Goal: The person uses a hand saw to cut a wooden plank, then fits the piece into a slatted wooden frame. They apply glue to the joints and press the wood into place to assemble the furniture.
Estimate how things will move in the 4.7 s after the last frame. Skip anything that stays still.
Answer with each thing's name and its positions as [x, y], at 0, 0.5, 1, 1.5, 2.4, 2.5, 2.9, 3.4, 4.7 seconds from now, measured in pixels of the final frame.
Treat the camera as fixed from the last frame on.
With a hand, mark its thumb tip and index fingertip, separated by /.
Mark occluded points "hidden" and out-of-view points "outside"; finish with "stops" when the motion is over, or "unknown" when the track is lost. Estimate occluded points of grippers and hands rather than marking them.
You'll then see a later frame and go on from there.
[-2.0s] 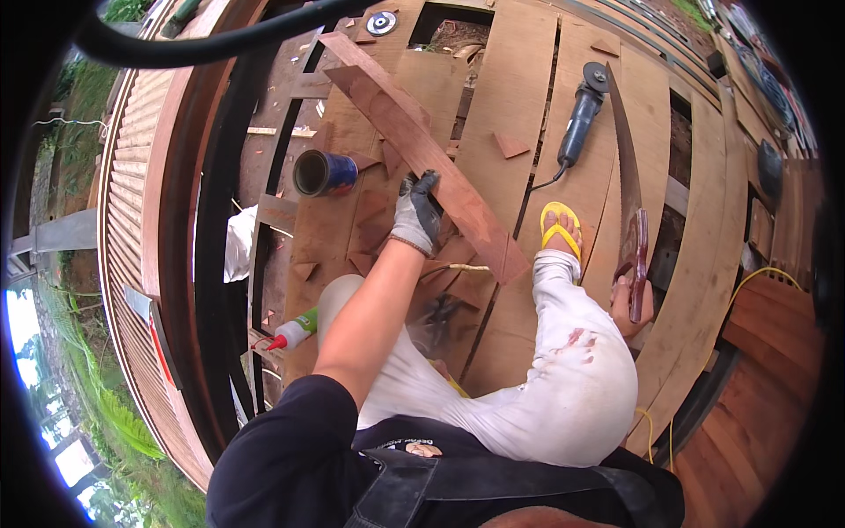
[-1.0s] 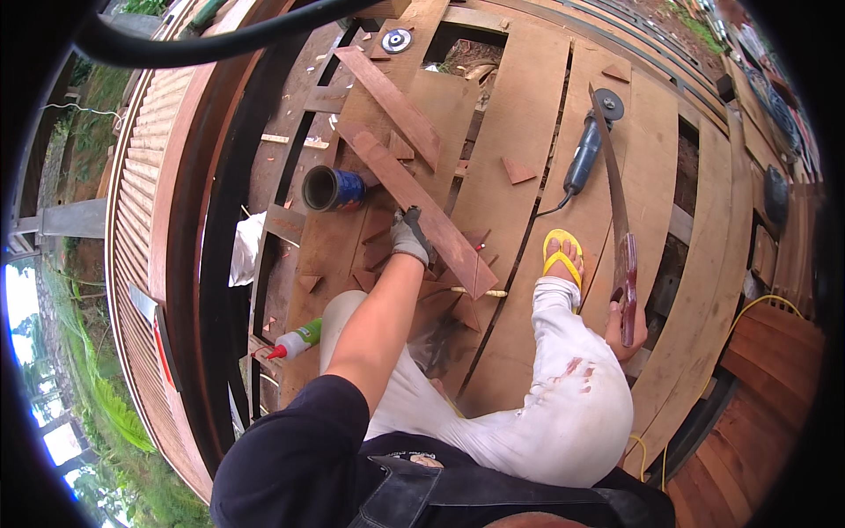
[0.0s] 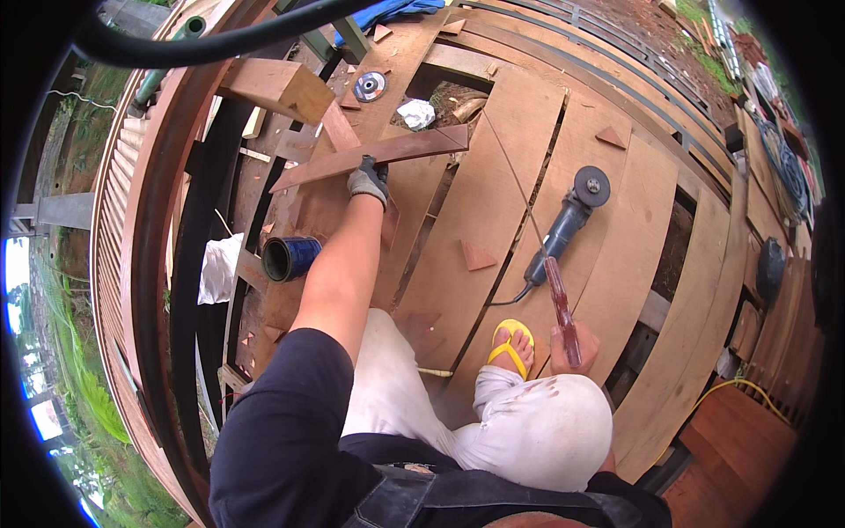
hand saw with reddish wooden handle: [536, 235] [512, 216] [510, 210] [500, 190] [487, 177] [480, 165] [484, 161] [476, 153] [509, 188]
reddish wooden plank with mitred ends: [372, 154] [379, 140] [371, 134] [377, 139] stops
left hand: [368, 154]/[363, 154] [380, 141]/[377, 143] [421, 124]/[415, 120] [437, 124]/[425, 130] [432, 130]/[425, 137] [432, 130]/[425, 137] [435, 128]/[428, 134] stops
right hand: [555, 329]/[561, 337] [539, 295]/[547, 299] [543, 290]/[548, 290] [535, 257]/[541, 257] [527, 242]/[531, 235] [519, 227]/[522, 222] [521, 212]/[524, 210] [515, 197]/[518, 195] [558, 243]/[555, 238]

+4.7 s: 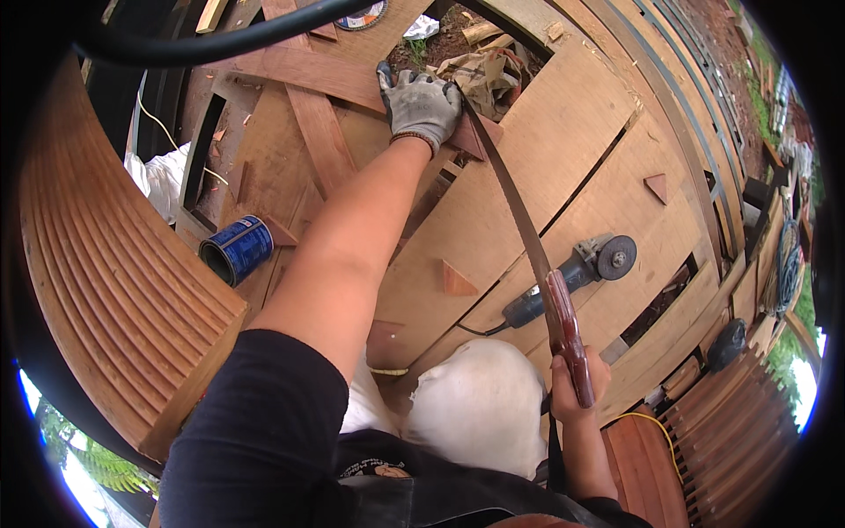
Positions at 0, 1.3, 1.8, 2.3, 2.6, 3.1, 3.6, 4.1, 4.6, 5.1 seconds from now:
hand saw with reddish wooden handle: [528, 235] [517, 201] [501, 167] [486, 125] [525, 220] [508, 190] [491, 138] [483, 117] [498, 167] [513, 210]
right hand: [559, 340]/[558, 333] [549, 308]/[549, 303] [526, 263]/[530, 262] [517, 222]/[520, 218] [552, 339]/[553, 331] [529, 287]/[532, 285] [515, 222]/[522, 226] [510, 209]/[515, 212] [521, 246]/[525, 236] [536, 302]/[537, 297]

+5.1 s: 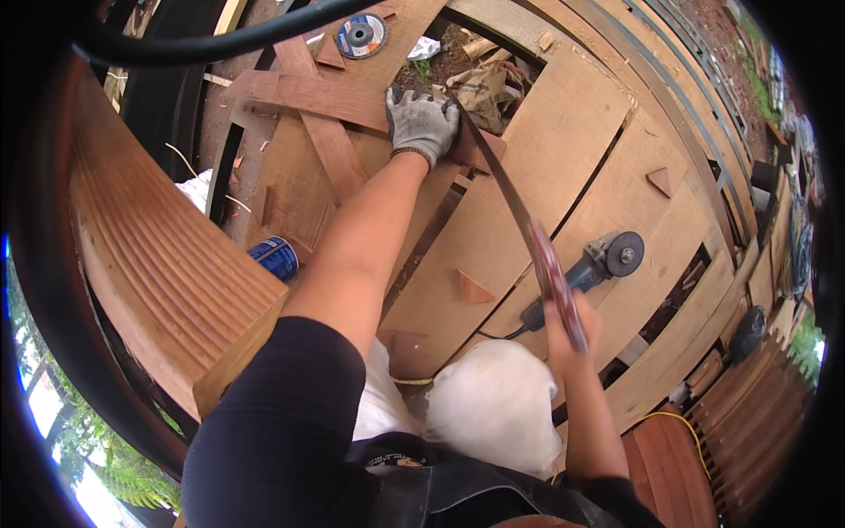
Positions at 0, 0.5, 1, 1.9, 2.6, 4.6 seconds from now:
hand saw with reddish wooden handle: [523, 218] [531, 255] [527, 242] [518, 218] [533, 253] [501, 173]
right hand: [549, 305]/[550, 300] [559, 347]/[560, 343] [549, 324]/[548, 322] [540, 307]/[539, 296] [561, 356]/[559, 345] [543, 285]/[546, 284]

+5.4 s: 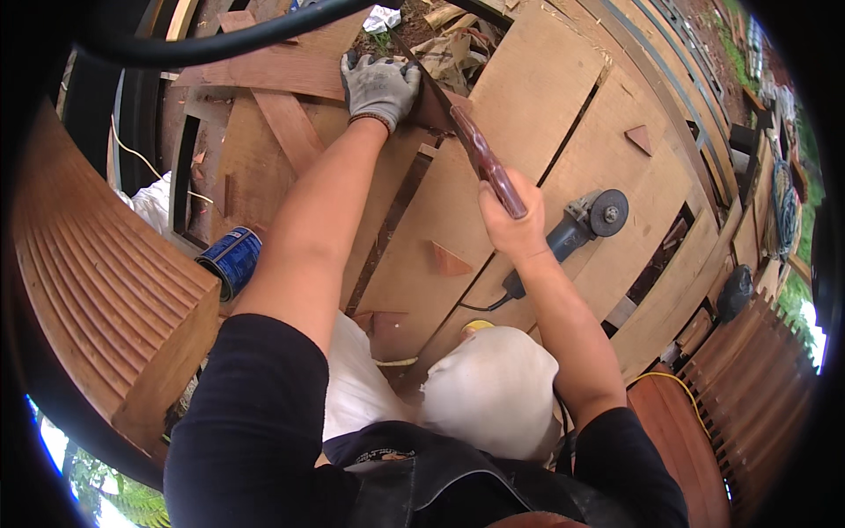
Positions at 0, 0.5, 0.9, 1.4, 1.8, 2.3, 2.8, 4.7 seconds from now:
hand saw with reddish wooden handle: [457, 119] [461, 134] [458, 125] [466, 141] [467, 143] [484, 174] [489, 179] [457, 175]
reddish wooden plank with mitred ends: [322, 77] [317, 79] [321, 80] [319, 78] [321, 81] [316, 80] [316, 78] outside
left hand: [412, 66]/[397, 65] [409, 68]/[395, 65] [409, 68]/[397, 65] [410, 66]/[395, 65] [407, 65]/[392, 62] [405, 67]/[392, 63] [407, 66]/[393, 63] outside
right hand: [498, 212]/[502, 214] [504, 227]/[509, 227] [498, 211]/[502, 210] [506, 227]/[509, 226] [502, 228]/[506, 227] [515, 248]/[517, 244] [518, 259]/[523, 257] outside/[447, 510]

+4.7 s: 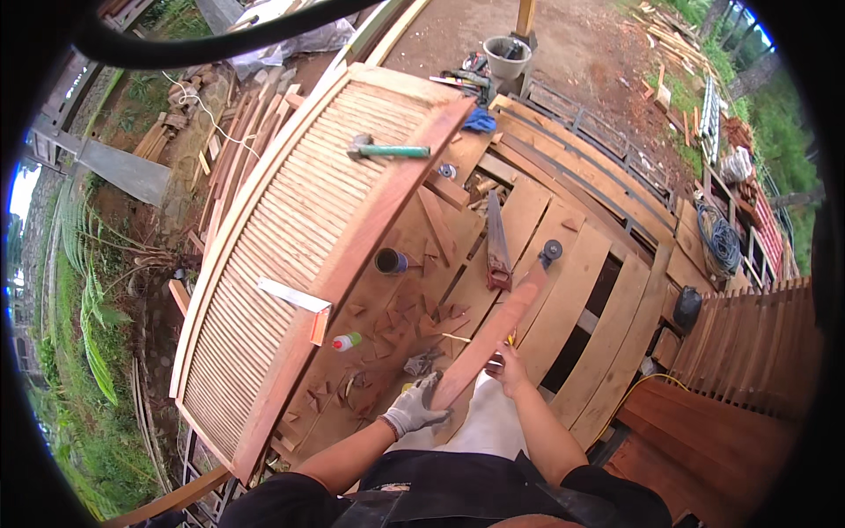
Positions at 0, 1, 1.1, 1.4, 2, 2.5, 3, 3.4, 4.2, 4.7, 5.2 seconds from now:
reddish wooden plank with mitred ends: [491, 333] [636, 286] [643, 279] [667, 220] [657, 91] [467, 77] [410, 95] [418, 96] [406, 94] [407, 93] [421, 97]
left hand: [450, 413]/[435, 373] [532, 379]/[528, 334] [547, 372]/[544, 329] [622, 306]/[618, 290] [467, 164]/[457, 166] [430, 134]/[409, 135] [438, 129]/[415, 127] [438, 130]/[415, 128] stops
right hand: [501, 343]/[495, 345] [632, 283]/[626, 280] [641, 274]/[636, 272] [647, 234]/[645, 235] [641, 87]/[652, 93] [474, 90]/[478, 77] [408, 102]/[411, 83] [409, 100]/[411, 85] [407, 102]/[409, 85] [414, 104]/[414, 85] [390, 86]/[396, 84]

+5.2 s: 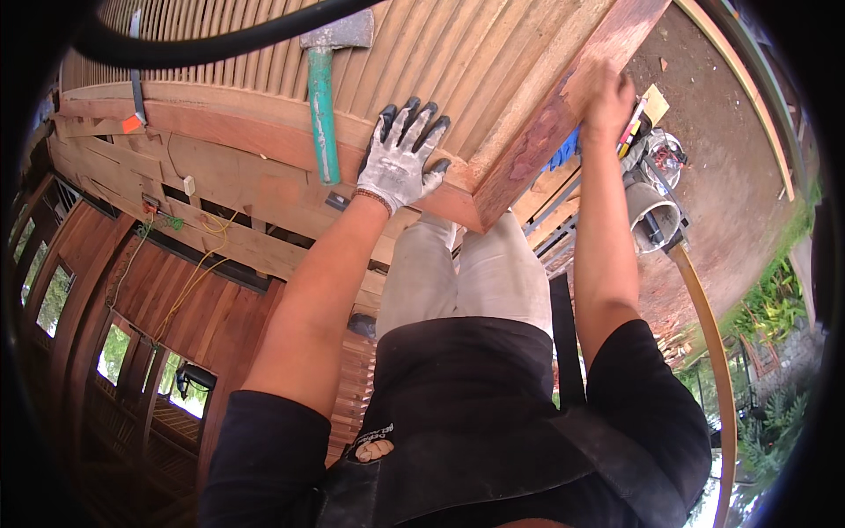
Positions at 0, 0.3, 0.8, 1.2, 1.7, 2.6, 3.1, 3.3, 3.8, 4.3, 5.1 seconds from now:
reddish wooden plank with mitred ends: [343, 120] [343, 120] [343, 120] [343, 120] [343, 120] [343, 120] [343, 120] [362, 112] [296, 309] [201, 422] [100, 343]
left hand: [440, 163]/[444, 119] [440, 163]/[445, 119] [439, 160]/[442, 117] [439, 162]/[441, 118] [441, 164]/[443, 119] [427, 193]/[426, 173] [426, 300]/[420, 282] [420, 304]/[413, 287] [421, 279]/[416, 267] [313, 330]/[284, 325] [176, 313]/[174, 303]
right hand: [592, 59]/[610, 66] [576, 54]/[606, 59] outside outside outside [435, 219]/[426, 206] [389, 118]/[374, 99] [389, 92]/[365, 80] [356, 274]/[333, 267] [238, 365]/[216, 350] [79, 283]/[79, 273]

